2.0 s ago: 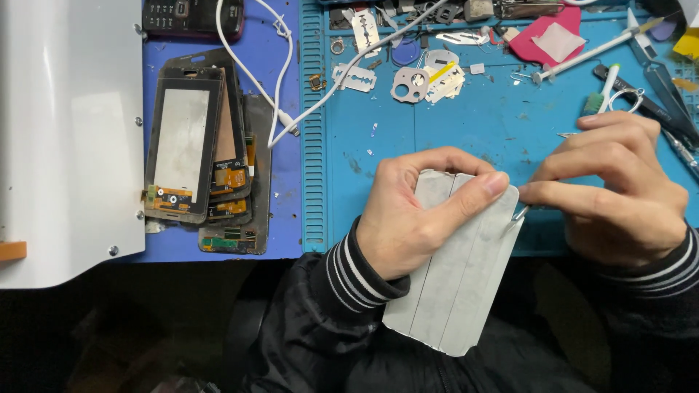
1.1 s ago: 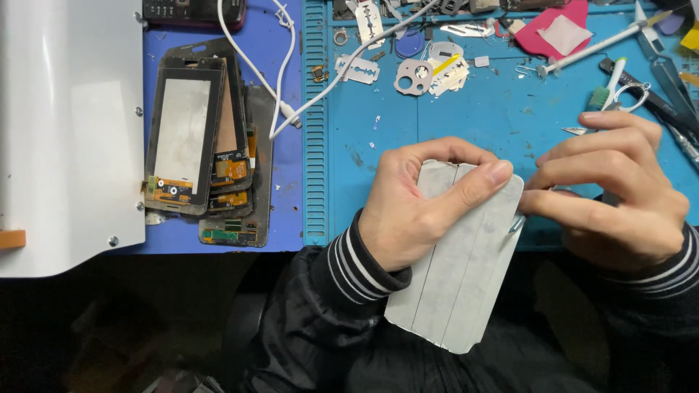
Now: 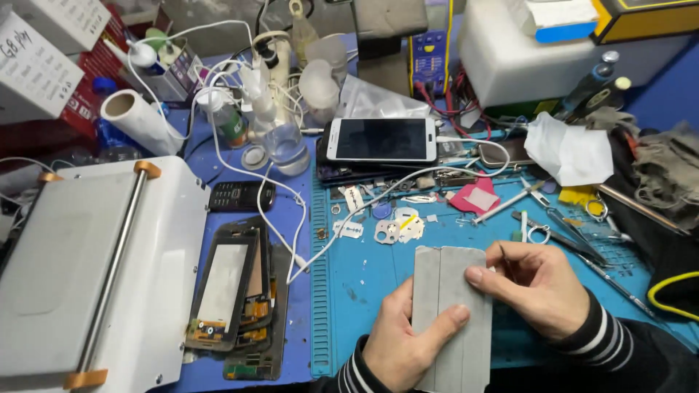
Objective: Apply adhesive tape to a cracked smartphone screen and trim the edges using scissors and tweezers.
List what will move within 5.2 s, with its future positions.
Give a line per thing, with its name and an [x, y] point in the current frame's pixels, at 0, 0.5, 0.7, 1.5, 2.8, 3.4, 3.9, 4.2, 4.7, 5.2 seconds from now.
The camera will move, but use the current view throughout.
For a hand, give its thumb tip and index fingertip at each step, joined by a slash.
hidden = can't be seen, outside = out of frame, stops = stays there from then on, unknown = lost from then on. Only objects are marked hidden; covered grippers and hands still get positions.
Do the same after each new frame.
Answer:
tape-covered smartphone screen: [451, 322] [436, 327] [436, 314] [439, 322] [440, 323] [434, 317] [436, 318] [417, 309] [435, 314] [438, 317]
slim metal craft knife: [506, 262] [511, 263] [501, 270] [487, 298] [481, 318] [514, 306] [477, 329] [475, 317] [492, 321] [478, 336]
left hand: [464, 308]/[459, 275] [439, 302]/[448, 283] [440, 298]/[445, 282] [443, 307]/[449, 282] [444, 306]/[449, 283] [436, 298]/[442, 282] [440, 301]/[445, 282] [421, 294]/[427, 279] [437, 299]/[440, 279] [440, 302]/[444, 284]
right hand: [468, 275]/[489, 288] [513, 267]/[499, 231] [501, 262]/[497, 261] [507, 274]/[490, 284] [512, 312]/[484, 302] [526, 284]/[510, 282] [492, 312]/[477, 310] [493, 311]/[477, 305] [524, 321]/[491, 296] [493, 320]/[477, 314]

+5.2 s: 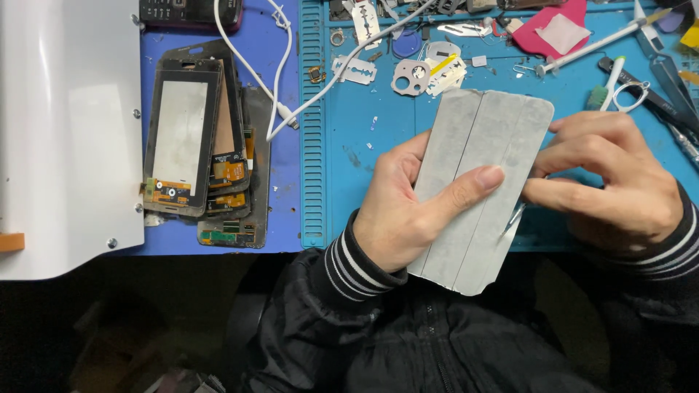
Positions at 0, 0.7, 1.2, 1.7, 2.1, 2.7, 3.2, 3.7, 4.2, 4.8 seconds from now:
tape-covered smartphone screen: [478, 192] [478, 186] [479, 188] [480, 191] [468, 186] [479, 188] [478, 188] [466, 181] [476, 184] [485, 187]
slim metal craft knife: [518, 215] [541, 197] [523, 212] [519, 217] [572, 172] [523, 213] [518, 215] [533, 177] [519, 214] [574, 160]
left hand: [493, 173]/[494, 146] [494, 169]/[496, 138] [493, 171]/[495, 142] [496, 175]/[501, 147] [481, 166]/[480, 156] [493, 169]/[499, 146] [493, 168]/[496, 148] [474, 159]/[477, 147] [491, 164]/[491, 149] [494, 172]/[497, 160]
right hand: [552, 200]/[521, 187] [593, 193]/[541, 169] [575, 215]/[520, 188] [548, 182]/[525, 192] [616, 163]/[573, 147] [575, 208]/[521, 186] [561, 210]/[521, 184] [579, 170]/[539, 161] [572, 210]/[517, 190] [560, 211]/[507, 185]

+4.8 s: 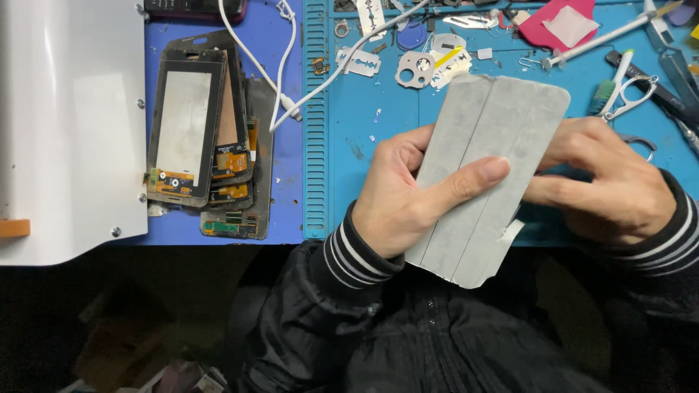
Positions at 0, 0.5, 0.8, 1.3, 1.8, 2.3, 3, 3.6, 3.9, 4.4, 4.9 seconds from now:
tape-covered smartphone screen: [486, 180] [478, 141] [499, 124] [495, 131] [505, 138] [487, 128] [499, 137] [517, 138] [507, 133] [515, 137] [523, 140]
slim metal craft knife: [576, 155] [620, 113] [557, 169] [527, 174] [523, 193] [569, 155] [532, 188] [529, 195] [554, 156] [533, 190] [522, 208]
left hand: [495, 164]/[499, 153] [483, 169]/[457, 86] [472, 142]/[465, 101] [471, 139]/[467, 95] [477, 148]/[476, 111] [464, 138]/[457, 101] [477, 145]/[475, 101] [485, 151]/[488, 101] [473, 143]/[474, 98] [485, 148]/[487, 100] [488, 154]/[491, 104]
right hand: [561, 205]/[508, 179] [629, 104]/[608, 103] [602, 137]/[560, 137] [583, 178]/[532, 155] [575, 184]/[522, 173] [614, 127]/[575, 124] [579, 198]/[533, 162] [559, 178]/[530, 166] [600, 137]/[566, 131] [584, 160]/[537, 162] [564, 185]/[529, 170]

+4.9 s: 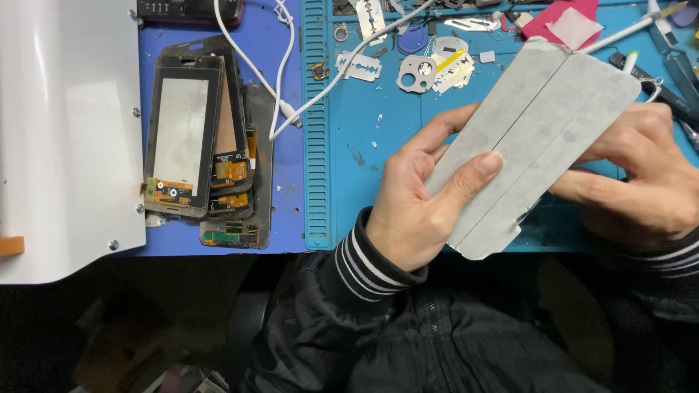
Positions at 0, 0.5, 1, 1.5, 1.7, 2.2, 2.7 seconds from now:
tape-covered smartphone screen: [529, 147] [511, 137] [519, 142] [513, 132] [492, 126] [492, 136] [485, 125]
slim metal craft knife: [526, 214] [560, 189] [536, 199] [602, 147] [623, 131] [545, 185] [641, 131]
left hand: [495, 161]/[495, 110] [482, 147]/[478, 102] [490, 154]/[487, 109] [472, 142]/[469, 103] [470, 137]/[457, 103] [480, 143]/[459, 111] [475, 137]/[456, 105]
right hand: [569, 191]/[533, 176] [606, 180]/[562, 158] [580, 188]/[538, 168] [578, 186]/[539, 157] [636, 167]/[604, 118] [596, 161]/[545, 154] [610, 138]/[595, 120]

